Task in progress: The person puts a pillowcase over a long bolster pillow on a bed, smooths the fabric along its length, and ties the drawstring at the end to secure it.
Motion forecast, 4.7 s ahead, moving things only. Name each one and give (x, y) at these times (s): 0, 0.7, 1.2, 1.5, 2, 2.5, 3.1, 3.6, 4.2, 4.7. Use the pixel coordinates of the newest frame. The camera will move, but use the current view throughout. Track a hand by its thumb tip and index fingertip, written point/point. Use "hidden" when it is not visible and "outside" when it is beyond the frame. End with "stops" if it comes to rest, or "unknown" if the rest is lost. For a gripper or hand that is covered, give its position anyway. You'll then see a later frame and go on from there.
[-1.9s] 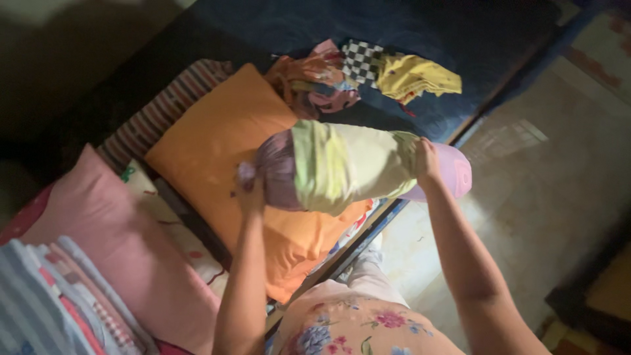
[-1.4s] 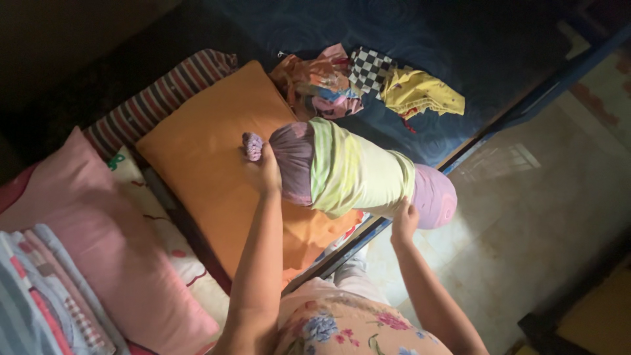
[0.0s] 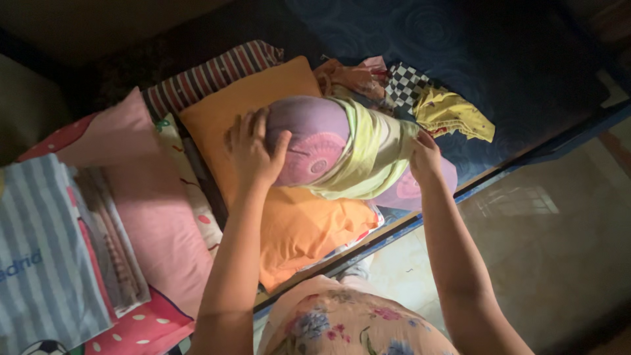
purple bolster pillow: (350, 153) (362, 149) (368, 189) (360, 216) (473, 143) (583, 190) (530, 328) (538, 342) (517, 335) (483, 317)
light green pillowcase: (367, 153) (374, 141) (403, 187) (417, 199) (453, 150) (460, 249) outside outside outside outside
left hand: (285, 131)/(262, 109) (307, 144)/(293, 139) (302, 242)/(268, 227) (269, 286)/(249, 275) (287, 207)/(279, 197) (428, 192)/(423, 185) (472, 327)/(474, 335) (483, 336)/(478, 340) (464, 336)/(466, 343) (423, 315)/(424, 301)
right hand: (413, 138)/(412, 127) (373, 173)/(371, 175) (451, 162)/(446, 170) (474, 157)/(470, 170) (627, 124)/(610, 131) (557, 268)/(566, 279) outside outside outside outside

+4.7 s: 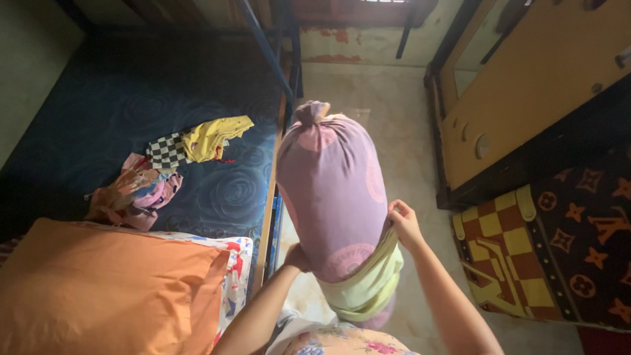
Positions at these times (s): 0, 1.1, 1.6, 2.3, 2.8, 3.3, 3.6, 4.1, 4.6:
purple bolster pillow: (340, 217) (356, 218) (336, 195) (357, 204) (351, 212) (349, 202) (311, 220) (362, 185) (362, 179)
light green pillowcase: (367, 288) (289, 216) (334, 259) (309, 258) (293, 253) (331, 265) (377, 243) (345, 243) (331, 243)
left hand: (321, 258)/(316, 249) (297, 219)/(295, 212) (302, 217)/(304, 217) (293, 221)/(294, 216) (281, 203)/(278, 200) (289, 210)/(290, 219) (301, 220)/(310, 234) (307, 206)/(314, 210) (300, 204)/(301, 209)
right hand: (388, 213)/(388, 209) (365, 218)/(366, 207) (367, 209)/(370, 206) (372, 225)/(369, 221) (369, 209)/(368, 205) (371, 203)/(370, 199) (375, 206)/(372, 202) (387, 199)/(392, 189) (392, 200)/(401, 188)

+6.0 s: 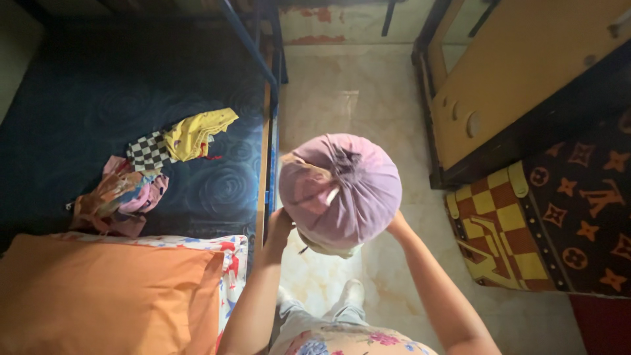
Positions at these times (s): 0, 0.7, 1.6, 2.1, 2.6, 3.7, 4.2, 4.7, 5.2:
purple bolster pillow: (340, 194) (340, 194) (320, 197) (347, 208) (339, 233) (276, 230) (250, 211) (213, 182) (229, 189)
light green pillowcase: (330, 249) (348, 259) (388, 239) (289, 232) (283, 225) (235, 185) (212, 169) (189, 142) (196, 153)
left hand: (291, 205)/(297, 205) (325, 235)/(328, 229) (325, 207)/(337, 206) (302, 203)/(307, 202) (305, 202)/(305, 207) (251, 184)/(249, 185) (236, 168)/(237, 171) (223, 177)/(221, 169) (216, 178)/(218, 172)
right hand: (365, 208)/(367, 194) (376, 215)/(359, 209) (383, 222)/(366, 217) (439, 169)/(431, 148) (364, 237)/(356, 190) (285, 206)/(282, 210) (254, 190)/(250, 192) (235, 172)/(236, 170) (214, 193)/(216, 173)

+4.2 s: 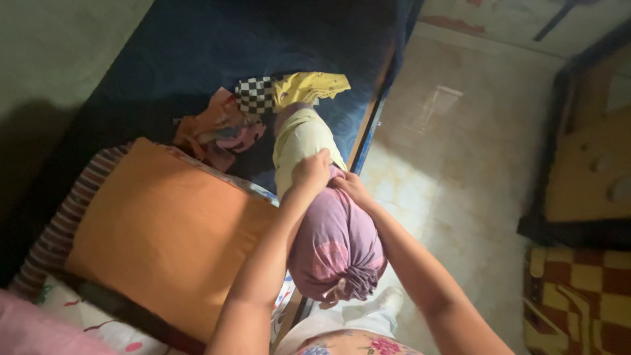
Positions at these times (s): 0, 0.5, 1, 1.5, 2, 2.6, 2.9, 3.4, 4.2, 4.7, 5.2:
purple bolster pillow: (325, 202) (300, 163) (311, 173) (297, 184) (288, 176) (283, 169) (285, 172) (310, 192) (323, 151) (305, 151) (244, 183)
light green pillowcase: (304, 150) (288, 114) (290, 125) (275, 124) (271, 133) (261, 130) (253, 124) (289, 166) (362, 198) (342, 201) (315, 163)
left hand: (329, 156)/(327, 159) (316, 167)/(317, 157) (301, 155)/(303, 149) (286, 126)/(285, 125) (305, 144)/(302, 144) (283, 147)/(280, 138) (273, 150)/(272, 146) (347, 183)/(342, 181) (280, 140)/(255, 111) (276, 129)/(212, 78) (173, 227)/(148, 211)
right hand: (333, 180)/(328, 180) (322, 156)/(322, 153) (298, 175)/(305, 154) (307, 176)/(322, 161) (278, 150)/(281, 145) (269, 156)/(272, 150) (317, 166)/(313, 160) (317, 150)/(316, 154) (390, 151)/(385, 148) (353, 139)/(346, 136) (304, 112)/(312, 121)

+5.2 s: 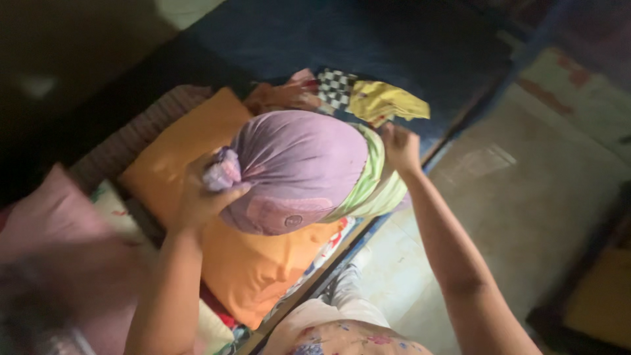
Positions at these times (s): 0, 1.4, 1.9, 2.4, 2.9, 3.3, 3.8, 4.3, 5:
purple bolster pillow: (311, 173) (180, 181) (193, 223) (217, 222) (207, 228) (231, 192) (281, 113) (277, 160) (284, 167)
light green pillowcase: (375, 179) (222, 135) (261, 158) (258, 176) (269, 170) (320, 129) (274, 129) (254, 173) (266, 174)
left hand: (243, 189)/(229, 164) (59, 302)/(33, 321) outside (151, 194)/(121, 197) (155, 201)/(155, 214) (189, 206)/(180, 228) (230, 116)/(228, 116) (314, 119)/(310, 125) (316, 132)/(320, 116)
right hand: (387, 128)/(389, 139) (258, 131)/(259, 140) (281, 107)/(282, 105) (237, 142)/(253, 136) (257, 110)/(265, 108) (367, 42)/(370, 48) (338, 142)/(343, 143) (321, 241)/(314, 232) (335, 247)/(328, 243)

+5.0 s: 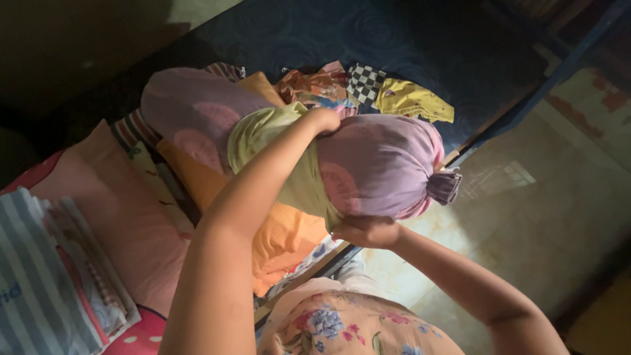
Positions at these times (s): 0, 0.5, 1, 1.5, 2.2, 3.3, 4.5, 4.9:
purple bolster pillow: (301, 153) (293, 107) (242, 139) (232, 135) (230, 131) (244, 130) (235, 132) (229, 133)
light green pillowcase: (281, 158) (263, 72) (207, 88) (221, 97) (220, 108) (233, 115) (245, 146) (239, 149)
left hand: (336, 121)/(341, 106) (359, 133)/(306, 110) (198, 164)/(192, 151) (204, 140)/(204, 147) (236, 153)/(235, 154) (265, 192)/(242, 167) (285, 213)/(281, 213) (261, 219)/(238, 217)
right hand: (345, 238)/(339, 233) (312, 178)/(306, 168) (309, 182)/(301, 167) (279, 198)/(276, 151) (284, 172)/(279, 138) (325, 146)/(319, 143) (318, 184)/(324, 183) (309, 175)/(316, 178)

